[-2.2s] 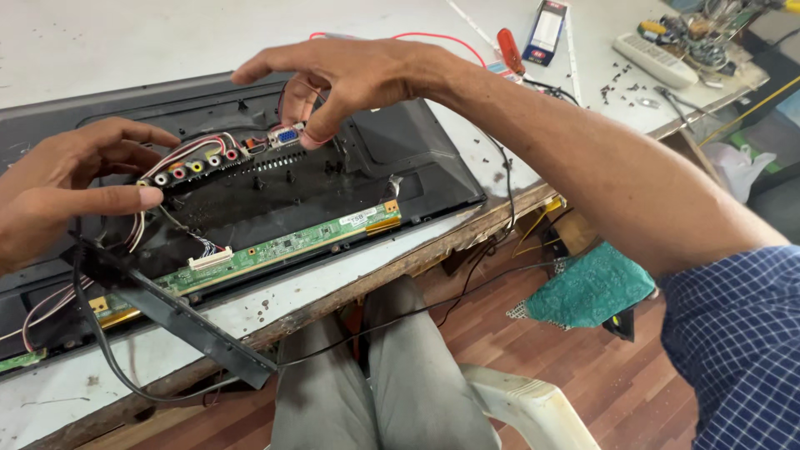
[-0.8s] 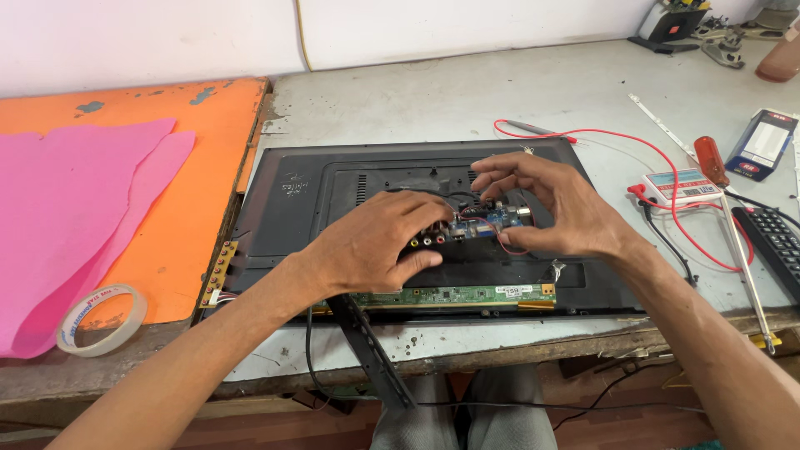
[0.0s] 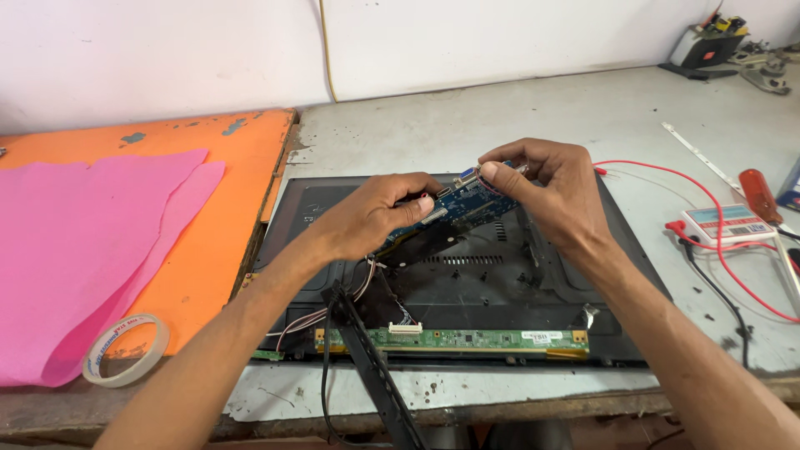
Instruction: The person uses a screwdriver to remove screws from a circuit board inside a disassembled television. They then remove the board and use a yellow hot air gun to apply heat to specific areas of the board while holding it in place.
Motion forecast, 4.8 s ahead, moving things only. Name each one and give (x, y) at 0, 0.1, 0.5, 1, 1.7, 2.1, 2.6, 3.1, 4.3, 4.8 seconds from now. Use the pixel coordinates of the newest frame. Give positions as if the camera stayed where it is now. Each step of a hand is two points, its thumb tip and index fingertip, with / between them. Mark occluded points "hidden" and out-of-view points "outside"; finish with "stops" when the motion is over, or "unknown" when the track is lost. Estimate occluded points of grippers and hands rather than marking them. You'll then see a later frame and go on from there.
blue circuit board: (448, 210) (443, 204) (432, 214) (455, 236) (456, 237) (465, 239) (416, 242) (402, 233) hidden hidden
left hand: (432, 204)/(442, 204) (428, 199)/(442, 199) (425, 192)/(440, 208) (453, 211)/(453, 233) (449, 236)/(450, 237) (456, 238)/(456, 234) (413, 240)/(413, 227) (414, 239)/(414, 221) unknown
right hand: (487, 173)/(489, 166) (479, 163)/(485, 154) (474, 153)/(476, 154) (490, 260)/(501, 223) (458, 284)/(473, 252) (461, 283)/(469, 244) outside outside outside outside

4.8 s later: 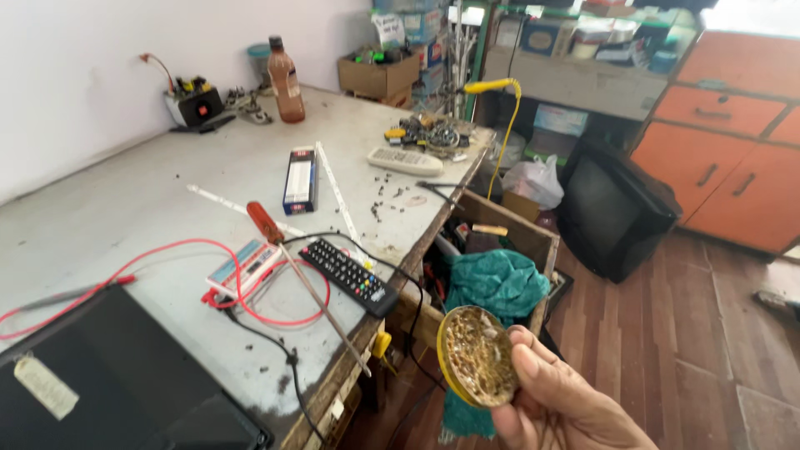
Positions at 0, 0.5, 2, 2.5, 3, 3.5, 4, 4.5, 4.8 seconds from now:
round tin of soldering flux: (478, 356) (404, 333) (311, 342) stops
yellow soldering iron: (479, 87) (479, 87) (500, 80) (647, 97) (699, 333) (359, 364) (343, 354) (343, 358) (389, 338)
right hand: (529, 351)/(513, 330) (440, 335)/(442, 326) (507, 64)/(495, 72) (663, 56)/(644, 59) (736, 356)/(697, 335) (422, 326)/(420, 318) (391, 323)/(396, 315) (391, 329)/(399, 320) (463, 308)/(438, 319)

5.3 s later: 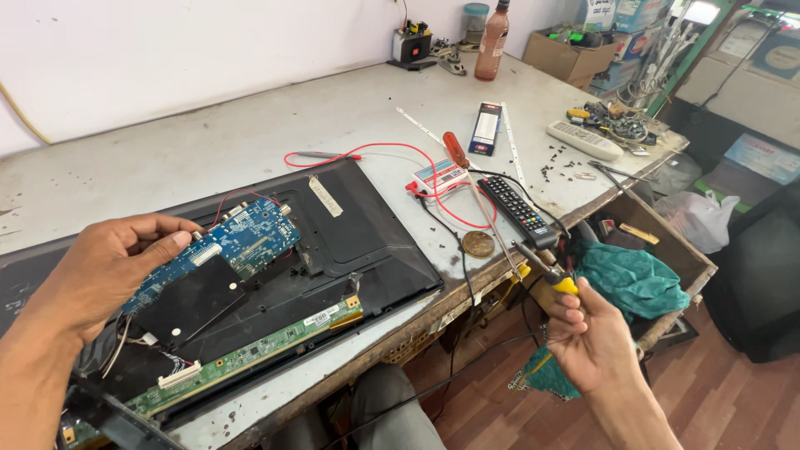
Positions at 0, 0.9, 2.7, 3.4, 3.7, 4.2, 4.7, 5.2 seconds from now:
blue circuit board: (210, 260) (241, 265) (258, 302) (232, 282) (231, 273) (231, 266) stops
yellow soldering iron: (565, 285) (461, 316) (492, 355) (398, 364) (364, 347) (337, 333) (316, 336) (310, 337)
left hand: (190, 241)/(200, 241) (215, 233)/(235, 242) (243, 347)/(240, 314) (228, 260)/(226, 271) (228, 247)/(233, 256) (228, 238)/(232, 253) stops
right hand: (584, 280)/(575, 295) (517, 307)/(485, 309) (492, 353)/(463, 358) (420, 368)/(435, 354) (380, 366)/(390, 345) (347, 347)/(366, 333) (317, 341)/(338, 343) (312, 344)/(331, 344)

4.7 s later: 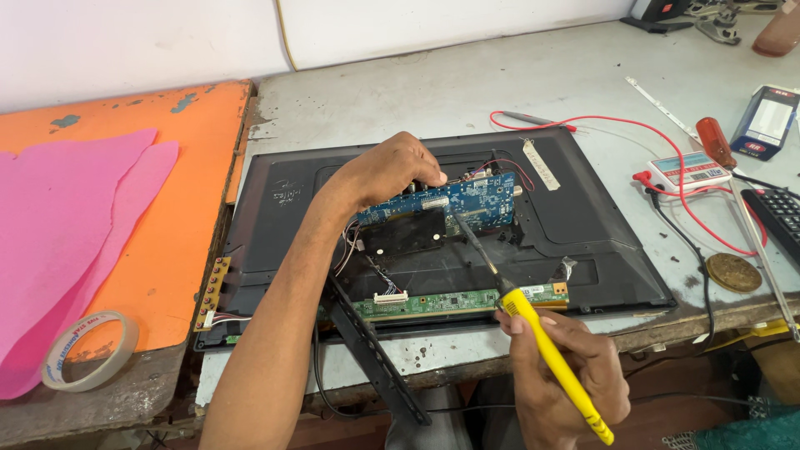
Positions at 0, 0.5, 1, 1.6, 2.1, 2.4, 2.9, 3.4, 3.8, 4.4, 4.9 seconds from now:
right hand: (521, 315)/(547, 324) (513, 315)/(537, 323) (521, 313)/(541, 320) (530, 310)/(544, 318) (531, 311)/(545, 318) (533, 315)/(545, 320) (525, 315)/(544, 318) (524, 320)/(545, 324) (528, 324)/(549, 326) (534, 321)/(551, 324) (539, 318)/(551, 318)

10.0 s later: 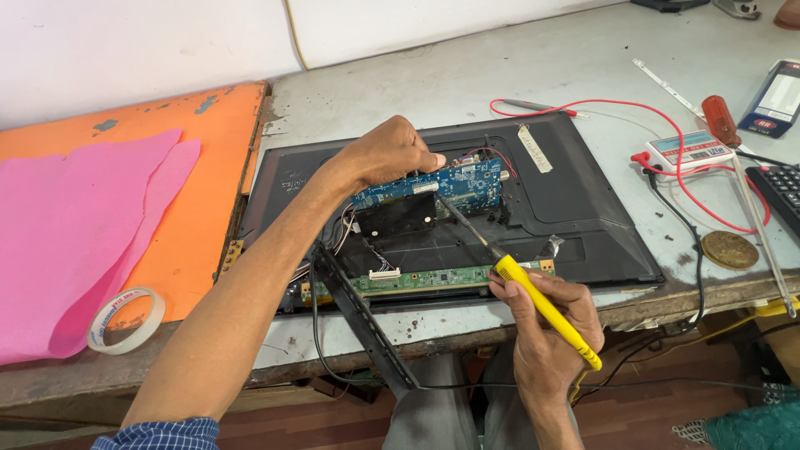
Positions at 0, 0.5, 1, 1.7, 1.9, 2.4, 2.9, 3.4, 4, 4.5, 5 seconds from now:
left hand: (440, 169)/(403, 179) (444, 168)/(441, 176) (444, 168)/(436, 179) (443, 167)/(430, 183) (444, 167)/(431, 183) (442, 171)/(437, 181) (444, 170)/(426, 187) (442, 174)/(407, 183) (442, 173)/(408, 185) (443, 172)/(411, 187) (444, 172)/(427, 189)

